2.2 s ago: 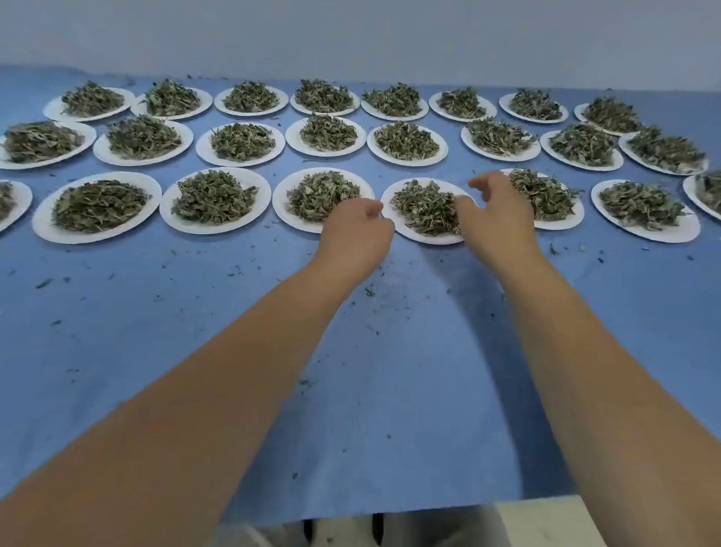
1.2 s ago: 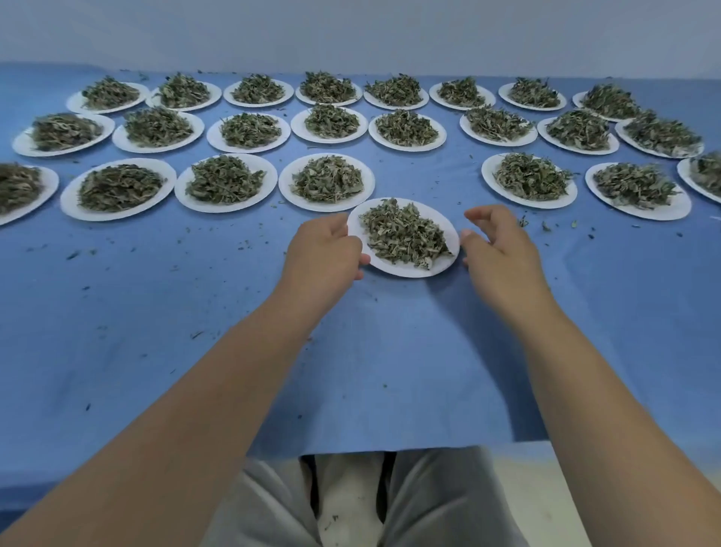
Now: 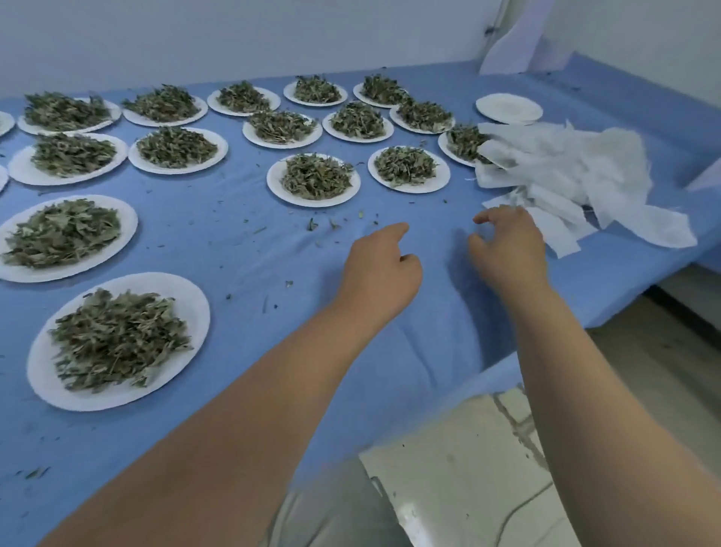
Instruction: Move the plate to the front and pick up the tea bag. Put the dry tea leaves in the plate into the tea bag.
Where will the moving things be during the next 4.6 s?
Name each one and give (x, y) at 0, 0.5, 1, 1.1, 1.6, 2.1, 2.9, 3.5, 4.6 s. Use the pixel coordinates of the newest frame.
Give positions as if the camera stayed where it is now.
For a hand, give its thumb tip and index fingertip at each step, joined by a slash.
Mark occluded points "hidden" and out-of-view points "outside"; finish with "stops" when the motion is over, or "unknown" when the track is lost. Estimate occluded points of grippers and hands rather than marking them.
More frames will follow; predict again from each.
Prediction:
white drawstring tea bag: (539, 221) (539, 221) (467, 191) (466, 195) (419, 213) (365, 239) outside outside outside
white drawstring tea bag: (557, 232) (557, 232) (542, 233) (535, 237) (460, 218) (473, 220) (299, 240) hidden hidden
left hand: (399, 254)/(401, 220) (400, 263)/(420, 248) (403, 261)/(420, 251) (403, 261)/(421, 251) (396, 230)/(389, 222) (314, 243)/(321, 229) outside outside outside
right hand: (480, 234)/(476, 220) (506, 225)/(505, 233) (482, 202)/(475, 198) (471, 196)/(472, 188) (411, 242)/(401, 234) (442, 230)/(435, 223) (60, 240)/(44, 237) outside outside

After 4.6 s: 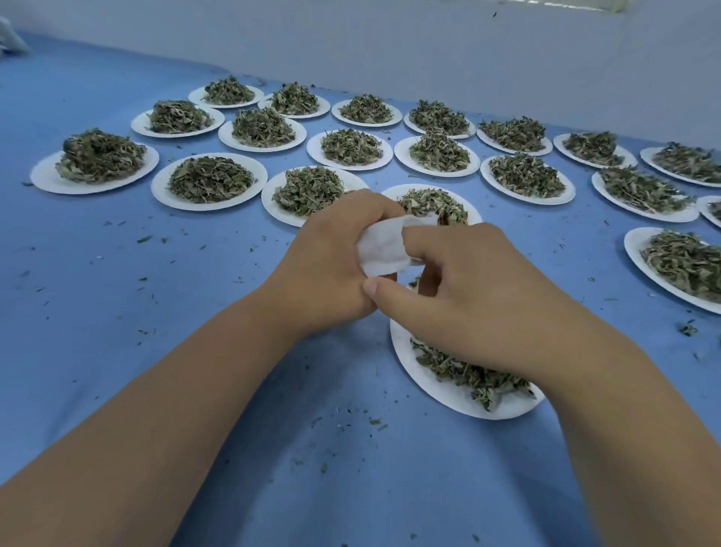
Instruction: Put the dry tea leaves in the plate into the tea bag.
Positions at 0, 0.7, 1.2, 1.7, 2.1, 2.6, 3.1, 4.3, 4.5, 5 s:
white drawstring tea bag: (385, 245) (393, 245) (394, 257) (428, 278) (451, 267) (444, 278) (441, 274) (431, 245) (428, 243) (430, 257)
pile of dry tea leaves: (471, 370) (465, 340) (470, 272) (480, 284) (470, 351) stops
left hand: (389, 264)/(405, 232) (391, 265)/(393, 232) (387, 272)/(389, 239) (417, 295)/(413, 269) (439, 273)/(442, 250) (439, 283)/(440, 253) (434, 278)/(450, 242) (427, 277)/(443, 197) (424, 269)/(416, 249) (444, 279)/(435, 254)
right hand: (370, 279)/(408, 284) (446, 336)/(427, 286) (462, 283)/(454, 241) (456, 284)/(445, 257) (473, 279)/(466, 261) (458, 271)/(464, 262) (468, 284)/(440, 275) (470, 261)/(459, 251) (453, 277)/(441, 252) (455, 279)/(430, 259)

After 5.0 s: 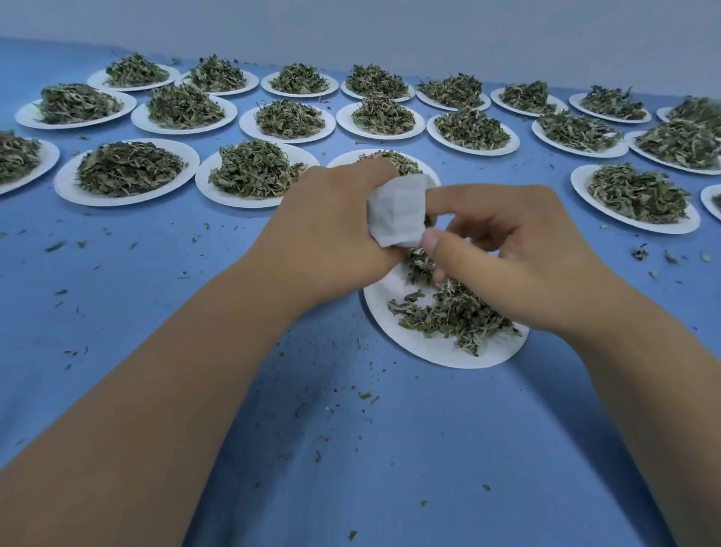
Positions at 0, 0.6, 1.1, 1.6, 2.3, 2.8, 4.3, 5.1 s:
white drawstring tea bag: (395, 211) (365, 183) (360, 192) (379, 213) (405, 239) (411, 244) (406, 238) (408, 246)
pile of dry tea leaves: (451, 307) (451, 307) (434, 280) (428, 286) (446, 228) (461, 246) (452, 247) (437, 271)
left hand: (413, 234)/(399, 210) (385, 212)/(367, 171) (368, 220)/(351, 202) (373, 239)/(370, 202) (384, 256)/(391, 231) (401, 251)/(393, 233) (392, 255)/(382, 241) (393, 257)/(394, 248)
right hand: (426, 228)/(396, 210) (448, 242)/(421, 198) (406, 289)/(390, 255) (404, 293)/(395, 278) (406, 243)/(428, 216) (406, 237)/(417, 226) (425, 257)/(419, 228) (436, 247)/(438, 231)

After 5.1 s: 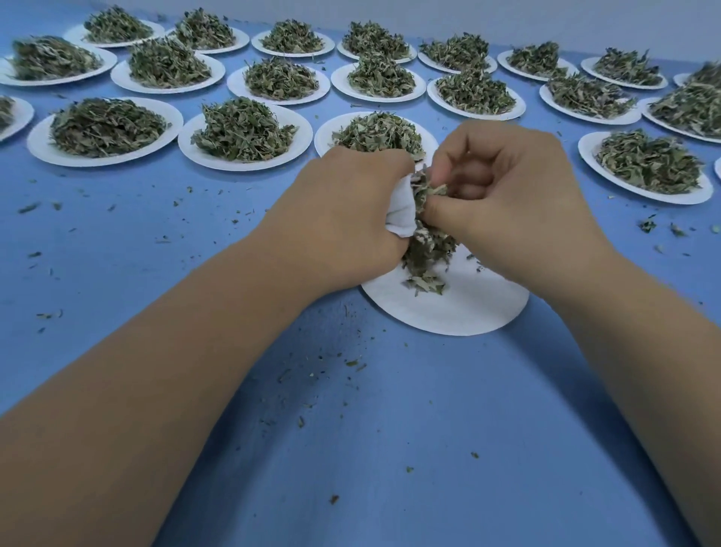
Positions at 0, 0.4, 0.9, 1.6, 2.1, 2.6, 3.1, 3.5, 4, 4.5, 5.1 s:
white drawstring tea bag: (400, 209) (387, 198) (402, 208) (397, 202) (398, 203) (381, 167) (364, 136) (382, 160) (387, 156) (386, 150) (377, 156)
pile of dry tea leaves: (428, 231) (419, 243) (427, 262) stops
left hand: (384, 221)/(384, 210) (385, 218)/(379, 194) (399, 211)/(397, 195) (403, 212)/(409, 180) (408, 215)/(421, 147) (392, 206)/(399, 89) (380, 172)/(382, 131) (385, 197)/(374, 167) (389, 193)/(381, 161) (399, 196)/(409, 102) (389, 196)/(413, 131)
right hand: (430, 210)/(431, 192) (419, 211)/(393, 206) (411, 202)/(430, 193) (429, 238)/(385, 237) (449, 216)/(401, 208) (429, 183)/(417, 185) (447, 182)/(427, 131) (428, 216)/(394, 172) (437, 217)/(396, 187) (417, 214)/(382, 170) (419, 221)/(385, 188)

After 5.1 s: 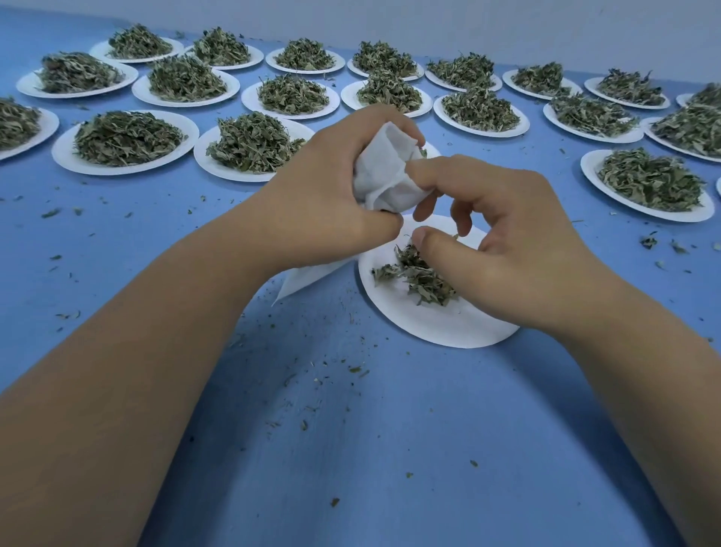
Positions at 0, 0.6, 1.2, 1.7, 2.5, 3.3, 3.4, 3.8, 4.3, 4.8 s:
white drawstring tea bag: (384, 171) (376, 173) (375, 177) (387, 196) (411, 227) (410, 229) (411, 230) (413, 225) (405, 221) (421, 238)
pile of dry tea leaves: (419, 275) (415, 270) (429, 273) (476, 208) (466, 212) (455, 220) (452, 221) (439, 200) (430, 208) (437, 212)
left hand: (394, 209)/(418, 148) (377, 210)/(366, 165) (362, 213)/(347, 186) (365, 229)/(362, 194) (374, 242)/(381, 208) (374, 243)/(382, 209) (374, 246)/(388, 208) (393, 246)/(384, 217) (388, 237)/(371, 222) (411, 249)/(399, 236)
right hand: (423, 233)/(391, 201) (382, 286)/(372, 251) (406, 302)/(384, 250) (427, 214)/(442, 222) (420, 245)/(449, 209) (460, 236)/(444, 213) (448, 235)/(437, 218) (422, 223)/(436, 218) (443, 229)/(418, 203) (420, 234)/(447, 204)

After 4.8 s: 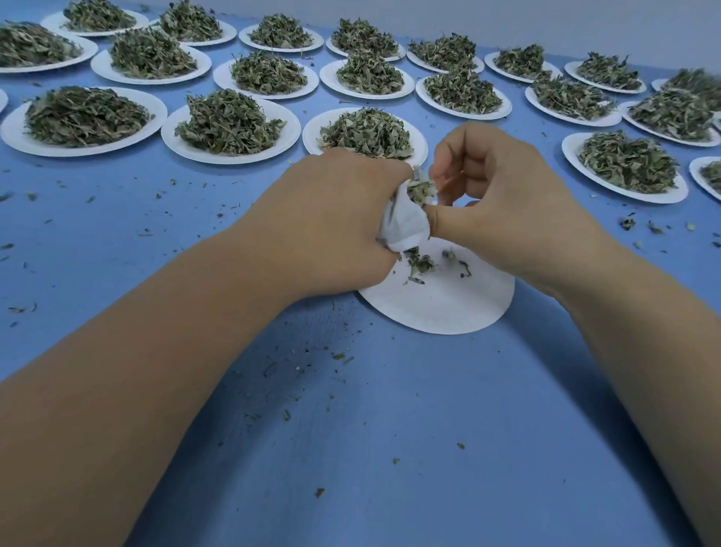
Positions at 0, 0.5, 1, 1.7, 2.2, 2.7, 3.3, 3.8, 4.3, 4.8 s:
white drawstring tea bag: (403, 220) (398, 203) (420, 227) (381, 160) (379, 166) (380, 187) (406, 202) (396, 184) (405, 184) (403, 177)
left hand: (393, 231)/(381, 218) (420, 227)/(389, 187) (431, 243)/(451, 247) (409, 196)/(405, 158) (398, 194)/(385, 161) (390, 217)/(373, 186) (413, 232)/(387, 209) (419, 211)/(395, 195) (424, 202)/(411, 182) (426, 198)/(401, 185)
right hand: (403, 215)/(430, 184) (405, 214)/(402, 178) (406, 235)/(390, 169) (428, 177)/(427, 168) (412, 269)/(395, 233) (440, 240)/(431, 233) (432, 198)/(464, 171) (424, 199)/(410, 165) (436, 167)/(413, 133) (492, 176)/(425, 113)

